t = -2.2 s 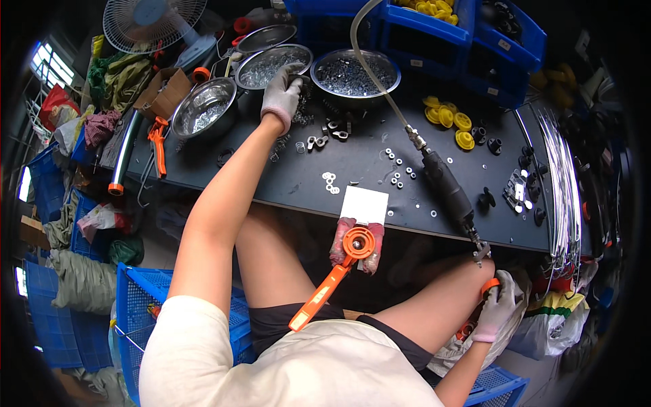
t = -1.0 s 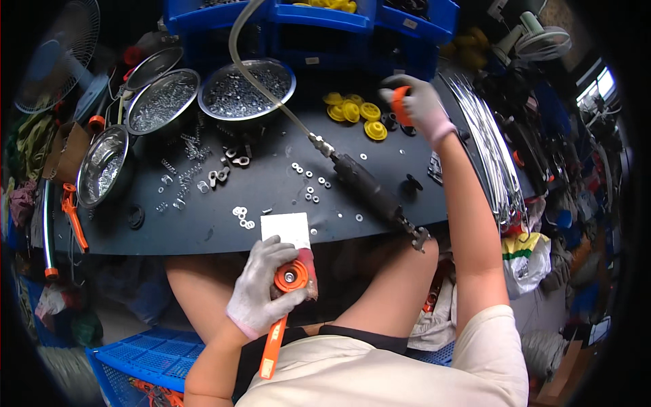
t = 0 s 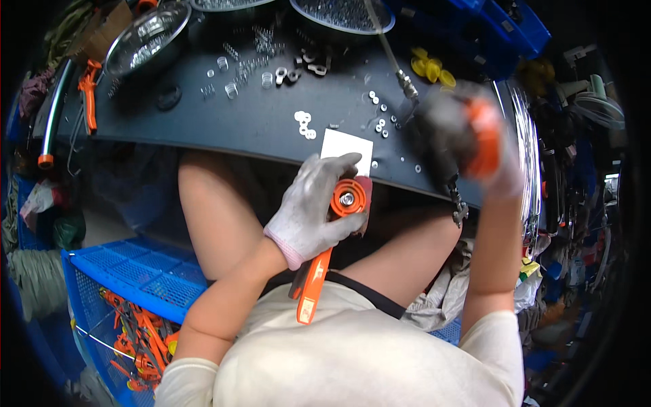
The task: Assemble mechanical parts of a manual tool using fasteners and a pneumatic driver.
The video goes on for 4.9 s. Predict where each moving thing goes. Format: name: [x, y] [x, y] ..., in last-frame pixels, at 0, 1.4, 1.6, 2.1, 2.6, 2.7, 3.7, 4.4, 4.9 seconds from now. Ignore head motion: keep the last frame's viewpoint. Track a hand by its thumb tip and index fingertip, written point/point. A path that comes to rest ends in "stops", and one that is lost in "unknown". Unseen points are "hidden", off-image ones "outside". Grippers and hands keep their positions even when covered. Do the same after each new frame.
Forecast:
orange caulking gun handle: [322, 256] [310, 257] [295, 270] [289, 265] [317, 266] [323, 265] [324, 264] [317, 262] [314, 267]
orange cup-shaped cap: [482, 137] [356, 193] [340, 205] [334, 206] [360, 202] stops
black ring insert: [454, 137] [354, 192] [343, 201] [341, 203] [355, 197] [356, 195] hidden hidden hidden
black perforated disc fastener: hidden hidden hidden hidden [390, 171] [371, 181] [364, 194] [358, 194] [358, 200]
black pneumatic driver: [435, 148] [435, 148] [435, 148] [435, 148] [435, 148] [435, 148] [435, 148] [435, 148] [485, 145]
left hand: [357, 219]/[349, 163] [360, 222]/[354, 167] [353, 238]/[347, 168] [347, 232]/[346, 175] [361, 228]/[359, 166] [364, 227]/[362, 166] [368, 226]/[362, 167] [370, 226]/[363, 169] [360, 231]/[358, 169]
right hand: [425, 115]/[423, 122] [404, 200]/[401, 186] [454, 196]/[452, 184] [479, 119]/[488, 115] [397, 186]/[384, 163] [381, 198]/[368, 180] [389, 221]/[360, 203] [392, 213]/[368, 204] [503, 161]/[476, 152]

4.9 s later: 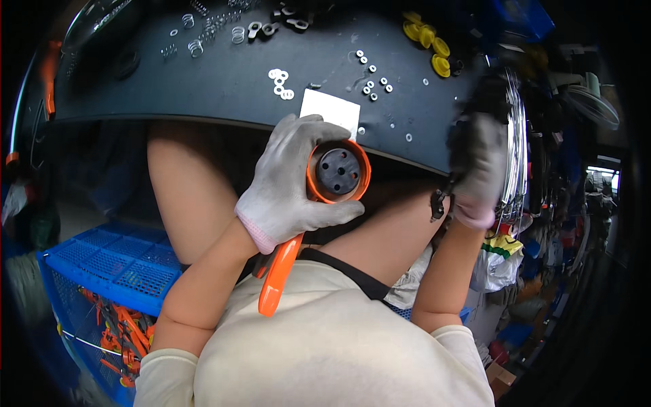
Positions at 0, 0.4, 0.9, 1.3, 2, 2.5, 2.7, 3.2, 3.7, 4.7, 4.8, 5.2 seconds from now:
orange caulking gun handle: [290, 247] [291, 246] [293, 246] [295, 241] [296, 242] [304, 241] [309, 220] [308, 209] [344, 229] [586, 257] [576, 245] [382, 246]
orange cup-shaped cap: [339, 171] [335, 167] [343, 167] [347, 163] [346, 163] [333, 165] [330, 161] [320, 146] [336, 164] [607, 221] [603, 198] [354, 151]
black perforated disc fastener: [338, 171] [338, 166] [339, 165] [341, 161] [341, 163] [328, 167] [328, 163] [318, 147] [333, 167] [343, 161] [345, 160] [355, 153]
black pneumatic driver: [482, 117] [496, 161] [485, 140] [475, 106] [477, 113] [446, 95] [423, 96] [422, 102] stops
left hand: [342, 207]/[339, 137] [343, 202]/[336, 134] [344, 203]/[337, 133] [347, 201]/[339, 137] [348, 198]/[341, 137] [345, 199]/[322, 136] [291, 187]/[280, 151] [295, 189]/[287, 182] [293, 182]/[284, 172] [404, 284]/[396, 266] [394, 250]/[403, 236] [365, 182]/[355, 102]
right hand: [500, 136]/[471, 123] [549, 160]/[522, 105] [546, 144]/[510, 63] [486, 105]/[479, 20] [509, 94]/[461, 34] [426, 85]/[443, 74] [417, 97]/[435, 86] [290, 211]/[289, 203] [330, 244]/[317, 220] [519, 267]/[566, 236] [516, 262]/[569, 253] [337, 242]/[334, 216]

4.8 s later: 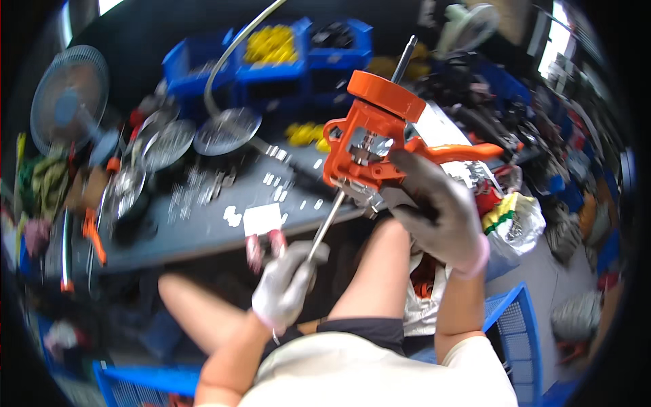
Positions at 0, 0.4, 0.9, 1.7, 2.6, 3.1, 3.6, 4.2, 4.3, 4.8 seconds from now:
orange caulking gun handle: [376, 148] [290, 259] [281, 278] [283, 284] stops
orange cup-shaped cap: [387, 97] [257, 222] [266, 252] stops
black perforated disc fastener: [277, 235] [259, 223] [268, 255] [268, 256] [268, 256] [268, 256] hidden hidden hidden hidden
yellow plunger disc: hidden hidden [339, 129] [340, 250] [331, 272] [334, 230] [286, 270] [302, 257] [306, 259] [316, 250]
small flat washer: hidden hidden hidden hidden [224, 191] [263, 246] hidden hidden hidden hidden
small metal nut: hidden hidden hidden hidden hidden hidden hidden [277, 191] [277, 221] [269, 241]
left hand: [308, 261]/[320, 254] [279, 236]/[254, 202] [272, 275]/[257, 230] [228, 204]/[226, 199] [225, 196]/[222, 192] [261, 257]/[256, 245] [275, 259]/[261, 230] [278, 251]/[268, 220] [286, 258]/[262, 219] [294, 270]/[257, 215]
right hand: [389, 206]/[394, 156] [300, 287]/[280, 266] [326, 148]/[331, 136] [320, 252]/[314, 225] [320, 273]/[315, 247] [307, 243]/[307, 204] [283, 252]/[273, 226] [282, 196]/[281, 192] [276, 215]/[271, 208] [284, 252]/[270, 237]

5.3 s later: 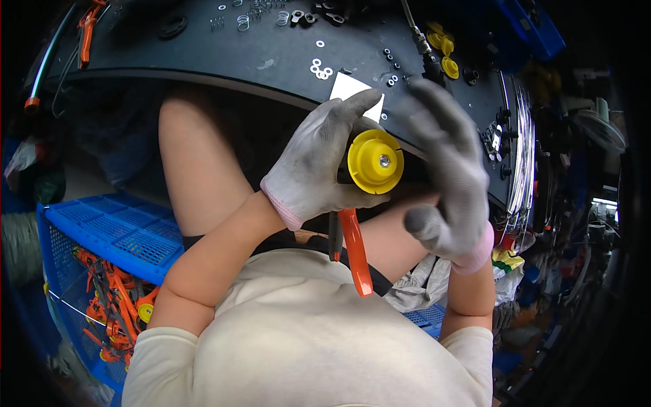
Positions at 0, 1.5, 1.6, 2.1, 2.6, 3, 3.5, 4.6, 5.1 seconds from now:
orange caulking gun handle: [350, 226] [86, 290] [86, 294] hidden hidden hidden hidden hidden hidden
yellow plunger disc: [375, 162] hidden [100, 284] hidden hidden hidden hidden hidden hidden
orange caulking gun handle: [86, 31] [86, 31] [86, 31] [78, 30] [119, 180] [155, 137] [120, 164] [281, 121] [290, 133]
metal coil spring: hidden hidden hidden hidden hidden hidden hidden [310, 146] [287, 166]
left hand: [370, 193]/[374, 95] [77, 364]/[72, 356] [68, 345]/[65, 338] [83, 42]/[69, 45] [135, 225]/[142, 205] [175, 229]/[123, 157] [106, 196]/[120, 153] [291, 161]/[290, 131] [283, 162]/[289, 152]
right hand: [403, 200]/[422, 143] [115, 297]/[93, 300] [133, 299]/[105, 297] [308, 223]/[300, 217] [145, 230]/[146, 202] [176, 198]/[188, 135] [180, 219]/[169, 177] [312, 157]/[320, 151] [337, 206]/[334, 179]

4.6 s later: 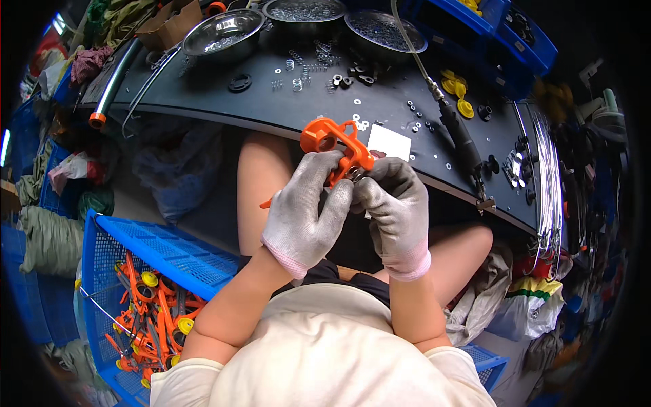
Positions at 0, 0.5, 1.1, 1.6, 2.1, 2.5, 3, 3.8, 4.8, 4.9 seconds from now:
orange caulking gun handle: [334, 158] [366, 166] [358, 159] [359, 156] [357, 157] [348, 157] [336, 166] [273, 165] [345, 160] [372, 165]
metal coil spring: [355, 174] [338, 193] [320, 184] [322, 180] [367, 182] hidden hidden hidden hidden hidden
metal release lever plate: hidden hidden [527, 162] [514, 197] [371, 201] [361, 199] [327, 207] [277, 210] [363, 202] [382, 207]
dark metal push plate: hidden hidden hidden hidden hidden hidden hidden [375, 87] [380, 161] hidden
left hand: [342, 185]/[340, 166] [336, 189]/[339, 184] [323, 176]/[324, 177] [325, 171]/[327, 171] [347, 175]/[359, 166] [347, 186]/[351, 177] [353, 238]/[331, 188] [298, 223]/[278, 191] [357, 209]/[373, 131] [369, 218]/[400, 146]
right hand: [357, 181]/[363, 178] [376, 216]/[373, 197] [526, 154]/[523, 159] [523, 202]/[518, 196] [381, 202]/[368, 194] [370, 195]/[363, 195] [340, 208]/[347, 217] [380, 91]/[379, 81] [382, 169]/[383, 166] [401, 174]/[404, 166]

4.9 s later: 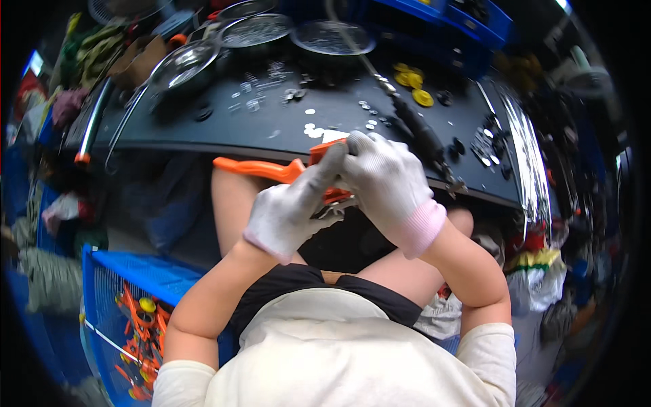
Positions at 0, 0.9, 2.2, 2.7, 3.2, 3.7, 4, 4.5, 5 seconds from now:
orange caulking gun handle: [308, 171] [240, 203] [279, 121] [270, 138] [156, 110] [161, 150] [291, 113] [310, 150] [329, 227]
metal release lever plate: [334, 209] [242, 232] [308, 146] [301, 161] [279, 172] [240, 192] [328, 152] hidden hidden
dark metal push plate: hidden hidden [295, 114] [294, 133] [269, 129] [221, 123] [331, 99] [346, 130] hidden
hooked steel rod: hidden [521, 189] [395, 205] [351, 195] [265, 130] [279, 174] [339, 206] [334, 196] [338, 192]
left hand: [329, 221]/[334, 148] [257, 240]/[230, 189] [316, 167]/[286, 103] [309, 175]/[289, 122] [230, 153]/[196, 82] [223, 212]/[221, 133] [164, 248]/[136, 223] [347, 166]/[386, 100] [343, 243]/[355, 190]
right hand: [343, 174]/[344, 166] [529, 186]/[530, 183] [425, 258]/[411, 221] [363, 228]/[352, 197] [267, 163]/[253, 132] [259, 177]/[244, 175] [338, 152]/[317, 165] [340, 156]/[324, 156] [441, 277]/[446, 275]

